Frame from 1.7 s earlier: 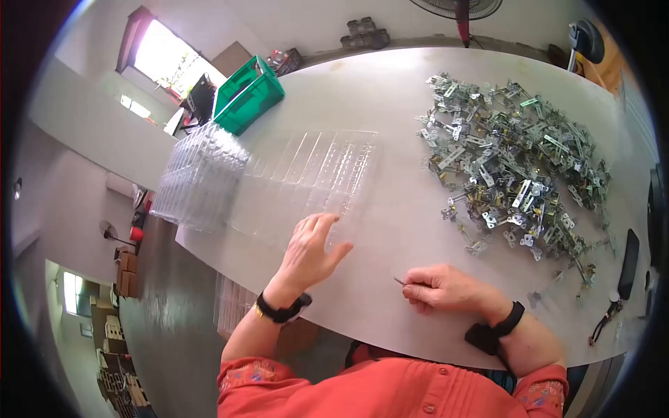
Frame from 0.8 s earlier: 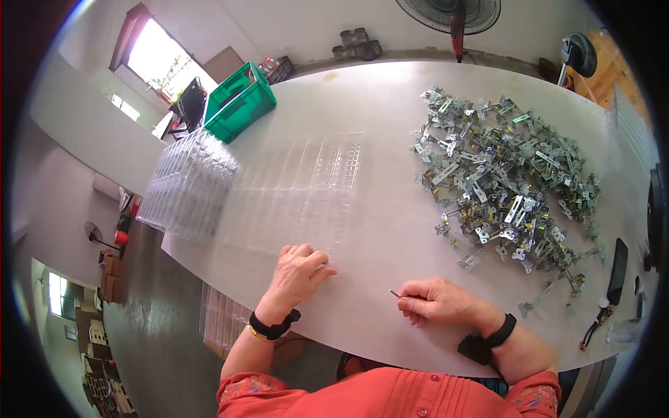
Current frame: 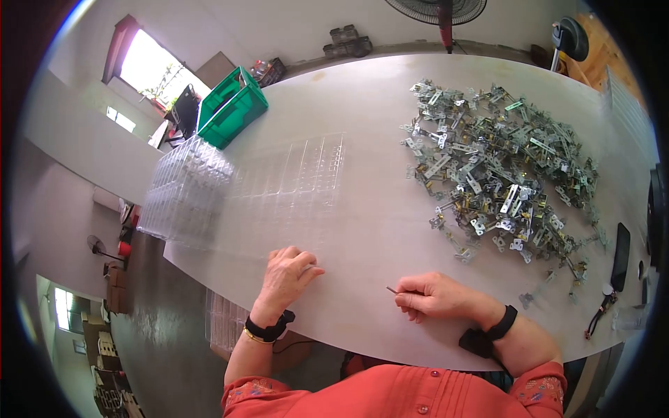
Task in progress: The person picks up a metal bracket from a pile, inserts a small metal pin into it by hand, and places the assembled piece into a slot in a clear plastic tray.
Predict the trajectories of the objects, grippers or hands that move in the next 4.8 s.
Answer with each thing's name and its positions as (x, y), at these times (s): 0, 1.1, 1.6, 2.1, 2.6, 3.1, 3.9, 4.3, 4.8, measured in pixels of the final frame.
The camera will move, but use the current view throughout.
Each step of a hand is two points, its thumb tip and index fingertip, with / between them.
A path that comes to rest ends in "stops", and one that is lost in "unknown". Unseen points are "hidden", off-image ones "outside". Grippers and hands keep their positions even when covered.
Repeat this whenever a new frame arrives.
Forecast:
small metal pin: (393, 291) (391, 290) (391, 290) (391, 290) (390, 293) (391, 312) stops
slotted metal bracket: hidden hidden hidden hidden hidden hidden (460, 187) (439, 167) (423, 201)
left hand: (321, 270)/(312, 264) (318, 271)/(312, 264) (318, 271)/(311, 266) (317, 272)/(312, 264) (321, 261)/(320, 252) (453, 251)/(455, 247) (460, 185)/(459, 182) (414, 170)/(408, 173) (410, 210)/(400, 203)
right hand: (398, 299)/(401, 307) (401, 297)/(404, 306) (401, 298)/(402, 307) (400, 299)/(402, 308) (401, 301)/(402, 308) (403, 320)/(405, 319) stops

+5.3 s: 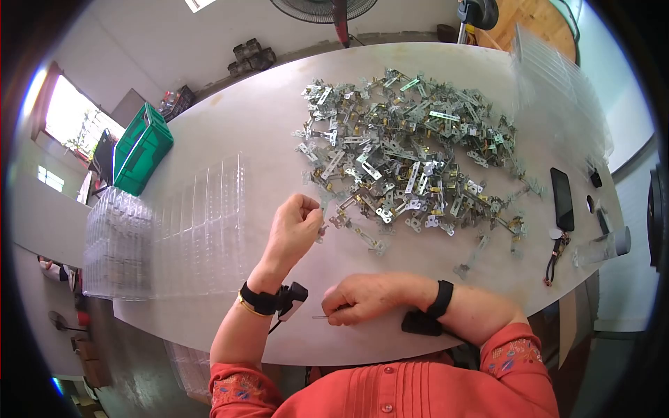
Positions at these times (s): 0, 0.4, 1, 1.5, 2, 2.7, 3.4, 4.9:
small metal pin: (320, 317) (318, 317) (319, 319) (324, 314) (368, 181) (343, 208) (338, 229) (344, 226)
slotted metal bracket: (323, 216) (319, 225) (325, 216) (326, 221) (335, 234) (335, 236) (320, 242) (336, 247)
left hand: (318, 211)/(316, 211) (311, 219)/(313, 217) (321, 222)/(317, 210) (326, 230)/(319, 215) (332, 243)/(326, 225) (340, 242)/(339, 226) (318, 220)/(332, 234) (345, 248)/(346, 248)
right hand: (334, 322)/(339, 322) (332, 321)/(337, 320) (331, 326)/(338, 326) (328, 318)/(337, 319) (365, 193)/(358, 200) (342, 221)/(346, 220) (344, 235)/(346, 253) (347, 232)/(347, 235)

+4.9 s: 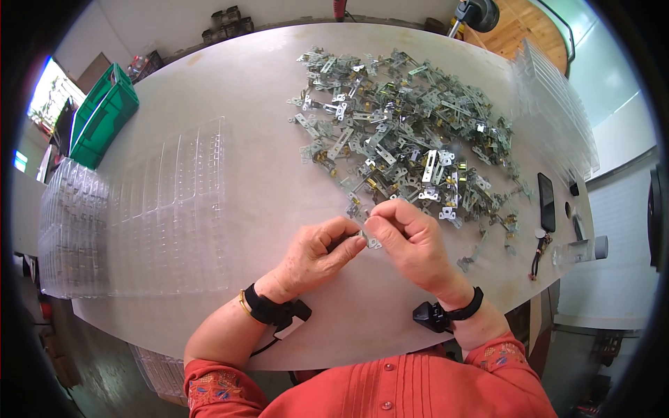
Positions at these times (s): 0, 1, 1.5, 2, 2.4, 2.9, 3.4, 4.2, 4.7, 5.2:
small metal pin: (368, 214) (363, 215) (366, 216) (375, 207) (360, 231) (392, 192) (365, 178) (337, 195) (334, 200) (346, 187)
slotted metal bracket: (353, 238) (339, 219) (348, 224) (361, 248) (343, 240) (348, 206) (327, 216) (319, 217) (330, 214) (343, 222)
left hand: (363, 240)/(359, 238) (332, 209)/(343, 220) (346, 219)/(352, 230) (368, 252)/(366, 254) (345, 216)/(356, 236) (325, 208)/(344, 183) (316, 202)/(336, 206) (317, 196)/(333, 210) (331, 209)/(341, 218) (344, 219)/(349, 226)
right hand: (373, 222)/(370, 225) (373, 224)/(372, 225) (375, 219)/(368, 221) (374, 220)/(375, 225) (369, 240)/(373, 235) (395, 200)/(388, 199) (374, 189)/(372, 192) (355, 201)/(359, 205) (353, 206)/(356, 191) (356, 199)/(358, 195)

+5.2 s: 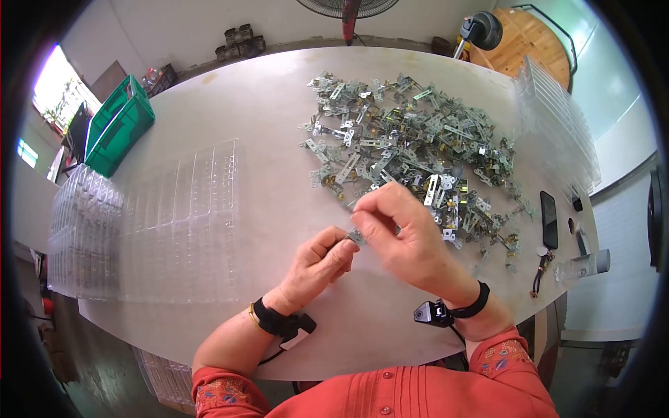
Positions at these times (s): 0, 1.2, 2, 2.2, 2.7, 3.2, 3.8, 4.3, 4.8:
small metal pin: (350, 211) (347, 217) (349, 210) (346, 221) (360, 200) (351, 212) (356, 216) (322, 278) (315, 310)
slotted metal bracket: (348, 242) (343, 231) (343, 237) (336, 242) (357, 229) (341, 217) (345, 221) (306, 191) (300, 214)
left hand: (348, 240)/(354, 246) (336, 233)/(343, 240) (351, 244)/(342, 245) (349, 247)/(346, 240) (342, 241)/(355, 240) (338, 233)/(336, 216) (344, 237)/(337, 219) (307, 203)/(307, 198) (301, 206)/(287, 204)
right hand: (359, 222)/(361, 218) (365, 218)/(365, 217) (358, 219)/(359, 216) (356, 225)/(356, 227) (368, 205)/(367, 207) (366, 219)/(368, 217) (361, 226)/(366, 224) (337, 276)/(337, 276) (327, 309)/(330, 314)

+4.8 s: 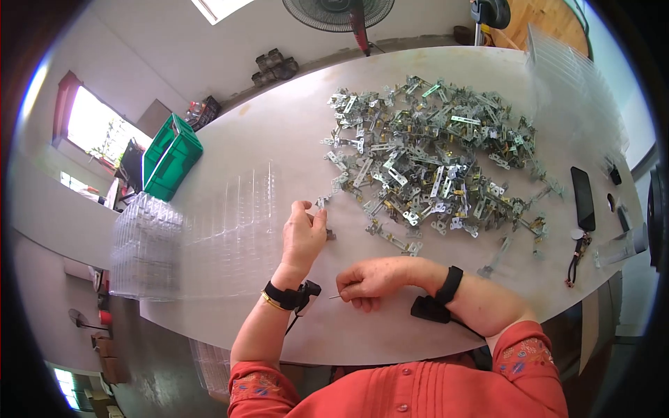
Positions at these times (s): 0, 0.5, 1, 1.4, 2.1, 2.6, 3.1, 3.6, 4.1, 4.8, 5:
small metal pin: (334, 297) (337, 297) (337, 294) (337, 293) (338, 292) (338, 291) (338, 291) (337, 291) (336, 294) (351, 327) (351, 327)
slotted metal bracket: (324, 216) (323, 220) (235, 214) (164, 261) (177, 266) (179, 263) (181, 265) (183, 266) hidden hidden hidden
left hand: (323, 209)/(314, 209) (323, 210)/(309, 217) (228, 207)/(226, 215) (167, 257)/(162, 261) (176, 264)/(173, 265) (179, 263)/(177, 265) (181, 264)/(176, 267) (179, 267)/(177, 267) (227, 217)/(227, 215) (374, 231)/(358, 230) (375, 234)/(360, 234)

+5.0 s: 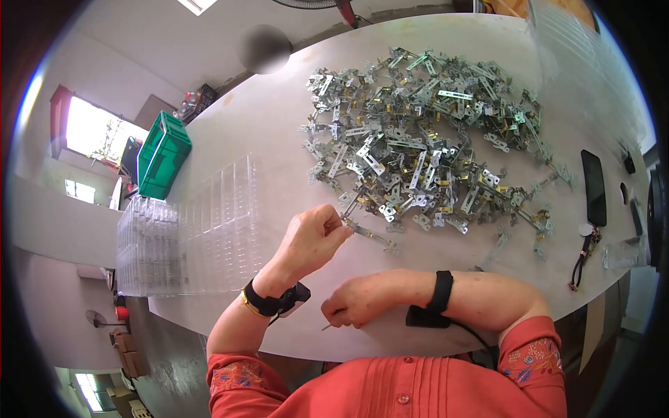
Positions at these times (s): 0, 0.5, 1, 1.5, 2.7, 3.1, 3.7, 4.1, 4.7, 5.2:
small metal pin: (327, 327) (326, 326) (329, 282) (334, 212) (310, 238) (324, 209) (325, 214) (325, 214) (322, 221) (324, 203)
slotted metal bracket: (352, 206) (316, 192) (336, 223) (345, 222) (336, 244) (316, 233) (323, 227) (324, 227) (326, 238) (329, 236)
left hand: (349, 231)/(334, 231) (313, 211)/(309, 217) (339, 236)/(340, 236) (329, 242)/(335, 244) (314, 221)/(334, 242) (303, 212)/(324, 229) (312, 217)/(330, 229) (312, 217)/(330, 229) (329, 230)/(342, 236) (322, 227)/(339, 237)
right hand: (338, 324)/(340, 323) (335, 324)/(341, 324) (309, 276)/(300, 271) (345, 214)/(342, 209) (318, 231)/(311, 230) (338, 218)/(339, 214) (340, 222)/(343, 217) (339, 222)/(343, 219) (336, 231)/(340, 220) (333, 216)/(338, 210)

